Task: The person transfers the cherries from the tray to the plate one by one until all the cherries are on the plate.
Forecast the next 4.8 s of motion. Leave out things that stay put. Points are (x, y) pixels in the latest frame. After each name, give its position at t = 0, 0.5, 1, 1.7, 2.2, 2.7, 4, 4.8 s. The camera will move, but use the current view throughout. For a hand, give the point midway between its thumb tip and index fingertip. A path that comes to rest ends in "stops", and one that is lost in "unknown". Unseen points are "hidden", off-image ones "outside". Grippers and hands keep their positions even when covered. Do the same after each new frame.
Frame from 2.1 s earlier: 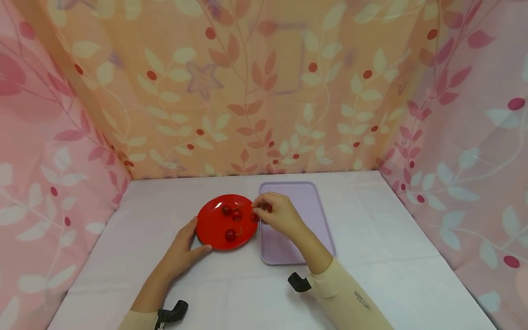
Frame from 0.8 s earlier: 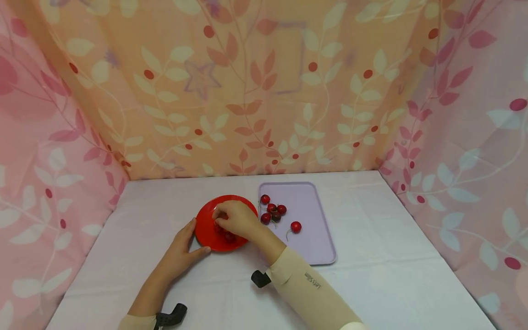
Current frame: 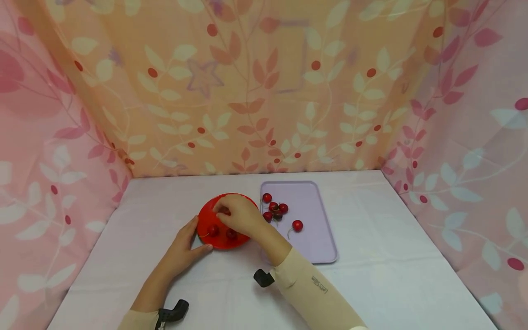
right hand: (214, 215) (226, 211) (253, 210) (279, 229) (287, 236) (285, 240) (297, 227) (301, 223)

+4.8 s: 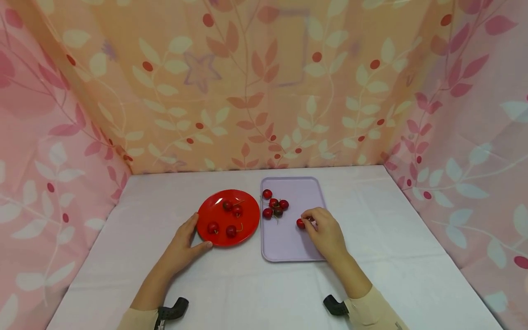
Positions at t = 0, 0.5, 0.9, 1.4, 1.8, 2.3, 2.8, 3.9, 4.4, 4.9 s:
red cherry: (300, 223) (294, 220) (284, 220) (269, 224) (264, 222) (253, 220) (243, 216) (227, 218) (225, 223) (223, 225)
right hand: (302, 220) (297, 219) (288, 217) (273, 218) (266, 216) (252, 214) (240, 209) (222, 212) (220, 220) (220, 229)

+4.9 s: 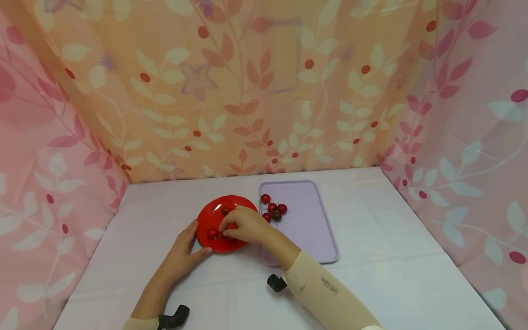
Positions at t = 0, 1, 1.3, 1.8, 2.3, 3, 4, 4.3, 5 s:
right hand: (220, 234) (236, 238) (243, 234) (260, 222) (273, 220) (275, 226) (271, 223) (269, 218) (265, 219)

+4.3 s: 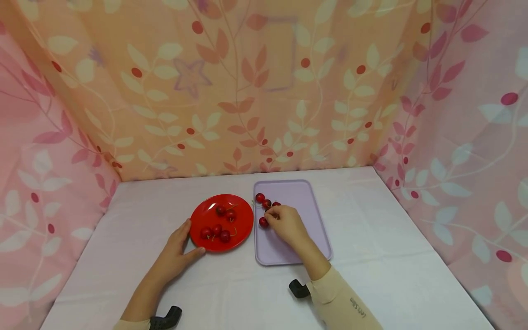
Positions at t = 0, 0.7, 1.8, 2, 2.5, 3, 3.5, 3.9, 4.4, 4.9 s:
red cherry: (264, 222) (262, 223) (238, 220) (235, 228) stops
right hand: (264, 217) (260, 218) (236, 216) (232, 220) (238, 221) (257, 211) (273, 198) (272, 198) (263, 206) (266, 207)

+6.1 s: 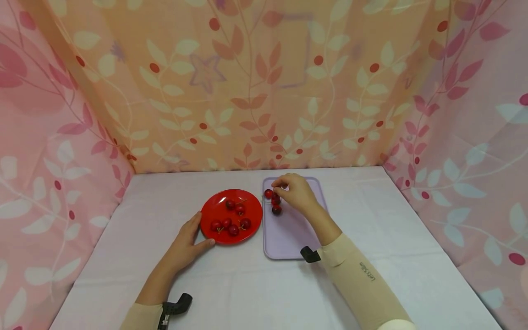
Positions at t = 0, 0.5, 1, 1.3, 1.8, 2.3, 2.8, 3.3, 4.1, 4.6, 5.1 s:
dark red cherry: (276, 199) (258, 198) (241, 205) (237, 212) (237, 222) stops
right hand: (273, 188) (255, 191) (238, 197) (232, 205) (231, 217) (235, 222) (241, 218) (250, 211) (273, 192) (281, 191) (280, 196)

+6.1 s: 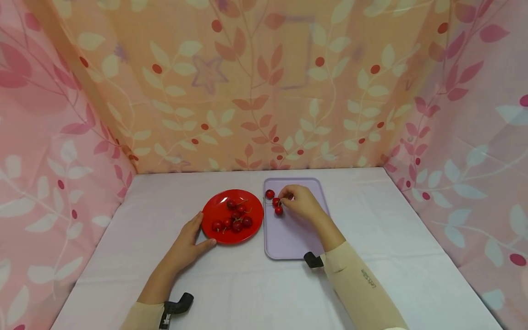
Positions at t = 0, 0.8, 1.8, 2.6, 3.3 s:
red cherry: (278, 209) (261, 206) (237, 204) (224, 209) (224, 213)
right hand: (280, 200) (263, 195) (237, 196) (221, 201) (221, 204)

